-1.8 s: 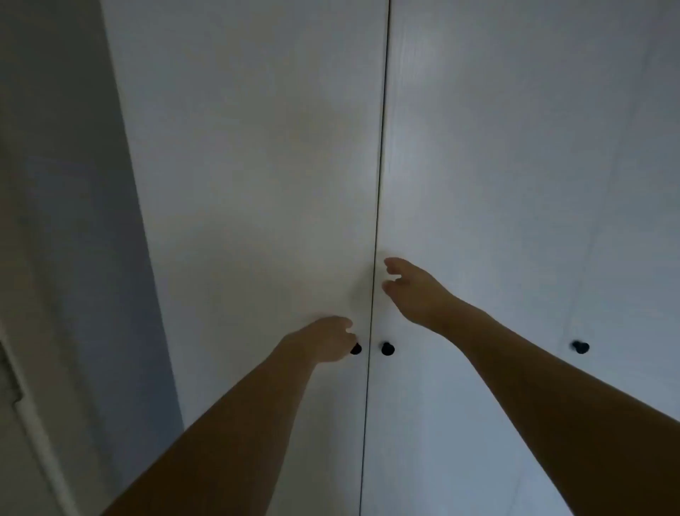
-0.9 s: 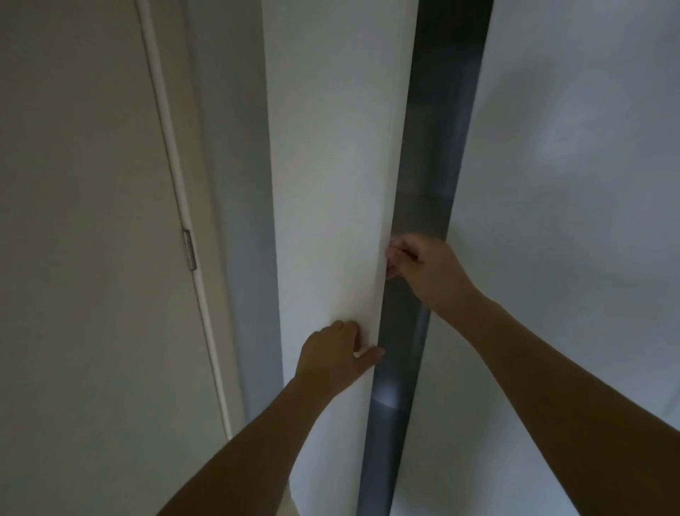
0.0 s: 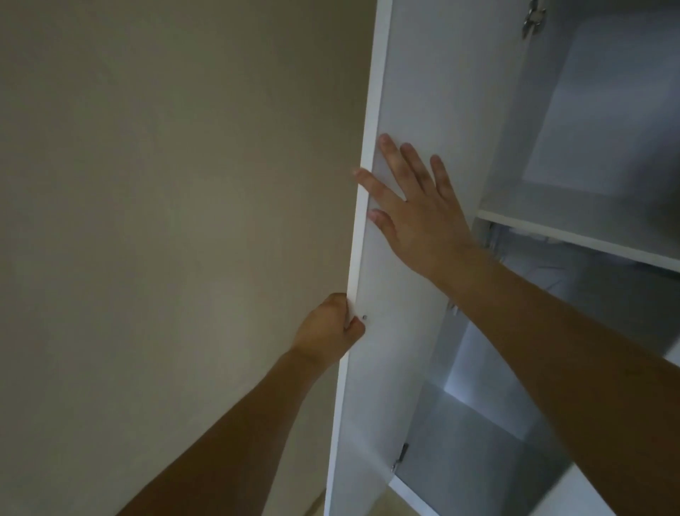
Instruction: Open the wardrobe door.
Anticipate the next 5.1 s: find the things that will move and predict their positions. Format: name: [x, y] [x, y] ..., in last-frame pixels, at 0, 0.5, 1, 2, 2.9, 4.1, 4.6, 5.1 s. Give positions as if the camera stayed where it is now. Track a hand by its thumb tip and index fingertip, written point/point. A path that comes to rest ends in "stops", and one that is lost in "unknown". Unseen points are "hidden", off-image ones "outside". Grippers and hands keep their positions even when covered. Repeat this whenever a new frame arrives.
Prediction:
white wardrobe door: [414, 271] [414, 230] [414, 230] [414, 230] hidden hidden hidden hidden
white wardrobe door: [579, 495] [579, 495] [579, 495] outside hidden hidden hidden hidden
left hand: [358, 318]/[344, 316] [512, 312]/[482, 271] outside/[671, 297] outside unknown
right hand: [375, 213]/[366, 169] [640, 232]/[647, 177] outside outside unknown

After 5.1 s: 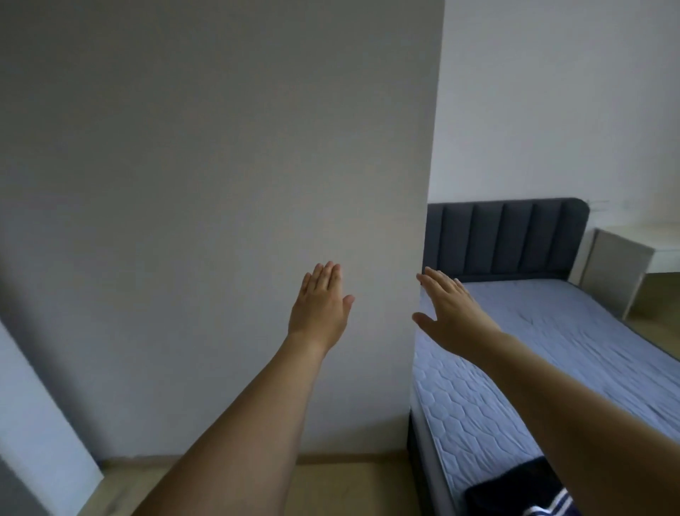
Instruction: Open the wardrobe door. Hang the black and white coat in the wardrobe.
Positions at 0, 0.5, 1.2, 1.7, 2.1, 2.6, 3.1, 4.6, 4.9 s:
left hand: [349, 290]/[335, 260] [557, 337]/[529, 303] outside outside outside outside outside unknown
right hand: [411, 308]/[419, 265] [639, 354]/[633, 309] outside outside outside outside outside outside outside

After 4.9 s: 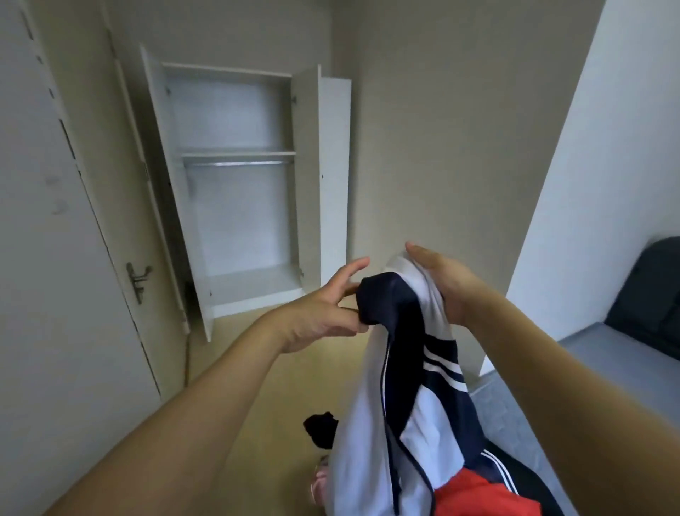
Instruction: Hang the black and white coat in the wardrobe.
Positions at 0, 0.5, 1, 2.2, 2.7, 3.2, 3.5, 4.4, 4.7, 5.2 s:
black and white coat: [402, 383] [326, 286] [290, 238] [255, 193] [251, 191] [243, 190] [240, 194] [264, 201] [273, 201] [277, 196]
white wire hanger: hidden hidden hidden hidden [212, 188] [212, 188] [212, 190] [245, 173] [253, 172] [267, 170]
left hand: [368, 328]/[378, 262] [323, 189]/[321, 209] [290, 158]/[286, 169] [248, 160]/[245, 168] [239, 178]/[240, 179] [227, 182]/[223, 184] [211, 188]/[205, 190] [236, 167]/[238, 170] unknown
right hand: [406, 243]/[391, 269] [340, 226]/[338, 241] [295, 200]/[296, 206] [267, 164]/[268, 165] [258, 163]/[257, 162] [244, 170]/[244, 167] [244, 175]/[244, 175] [266, 176]/[265, 175] [273, 173]/[272, 173] [277, 169]/[276, 169]

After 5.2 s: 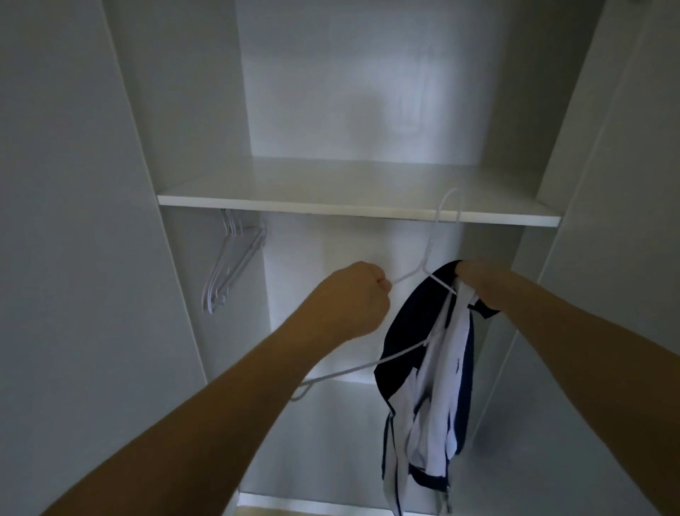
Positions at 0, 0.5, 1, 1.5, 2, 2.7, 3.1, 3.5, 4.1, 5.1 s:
black and white coat: [430, 378] [417, 343] [464, 344] [420, 334] [384, 308] [420, 307] [440, 301] [444, 356] [422, 386] [438, 413]
white wire hanger: [414, 298] [411, 252] [451, 209] [434, 220] [404, 174] [436, 135] [523, 125] [518, 192] [451, 277] [467, 308]
left hand: [379, 276]/[377, 296] [371, 249]/[367, 268] [399, 333]/[396, 324] [337, 208]/[343, 219] [407, 150]/[401, 164] [410, 307]/[395, 294] [379, 316]/[373, 312] [338, 337]/[327, 335] [400, 305]/[399, 293] [366, 343]/[368, 339]
right hand: [456, 275]/[456, 280] [421, 234]/[432, 254] [460, 191]/[473, 217] [442, 211]/[469, 239] [369, 244]/[404, 183] [447, 190]/[454, 176] [520, 191]/[535, 171] [530, 262]/[518, 228] [433, 329]/[448, 337] [466, 342]/[478, 362]

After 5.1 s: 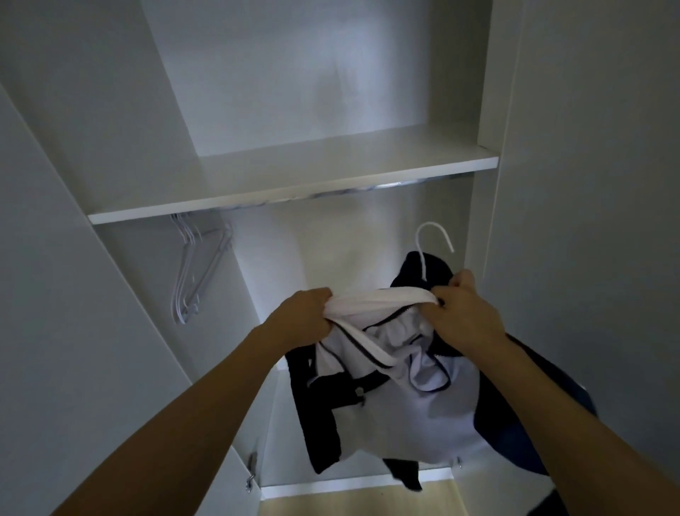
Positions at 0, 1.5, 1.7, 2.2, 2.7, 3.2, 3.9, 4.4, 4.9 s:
black and white coat: [404, 372] [419, 363] [420, 361] [412, 379] [410, 358] [420, 374] [413, 376] [413, 394] [424, 425]
white wire hanger: [423, 266] [454, 260] [451, 263] [462, 310] [437, 266] [443, 267] [447, 286] [430, 297] [428, 327]
left hand: [327, 321]/[327, 316] [344, 315]/[342, 306] [364, 303]/[385, 335] [362, 266]/[365, 264] [383, 302]/[402, 252] [388, 343]/[400, 304] [389, 291]/[378, 295] [355, 317]/[346, 319] [358, 357]/[363, 337]
right hand: [421, 299]/[434, 316] [443, 304]/[457, 312] [442, 305]/[450, 316] [430, 346]/[439, 334] [427, 301]/[425, 322] [442, 292]/[433, 310] [411, 331]/[427, 295] [423, 321]/[432, 345] [427, 339]/[423, 356]

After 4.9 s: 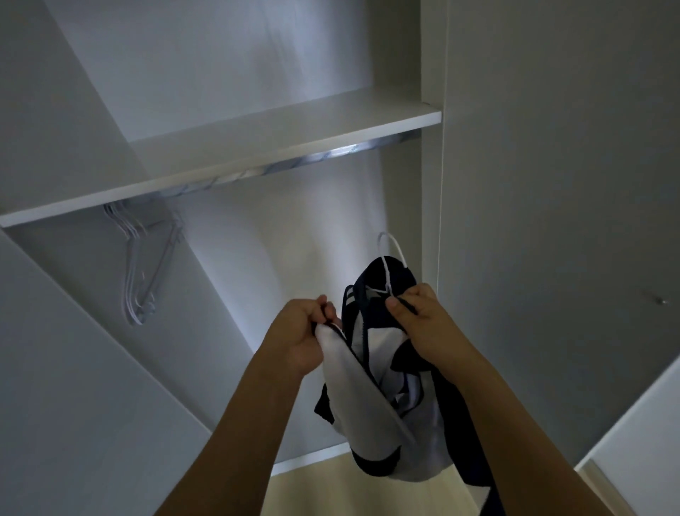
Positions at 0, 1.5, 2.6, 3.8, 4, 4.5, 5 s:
black and white coat: [393, 378] [407, 382] [419, 387] [420, 379] [420, 380] [419, 372] [415, 356]
white wire hanger: [388, 285] [412, 288] [404, 289] [409, 277] [409, 278] [412, 269] [422, 255]
left hand: [324, 326]/[326, 304] [355, 303]/[359, 295] [385, 306]/[391, 297] [384, 292]/[395, 284] [389, 298]/[398, 290] [372, 297]/[372, 302] [366, 374]/[382, 366]
right hand: [388, 298]/[387, 314] [409, 304]/[400, 311] [402, 311]/[398, 320] [407, 301]/[404, 311] [407, 303]/[403, 312] [407, 283]/[399, 289] [404, 273]/[398, 273]

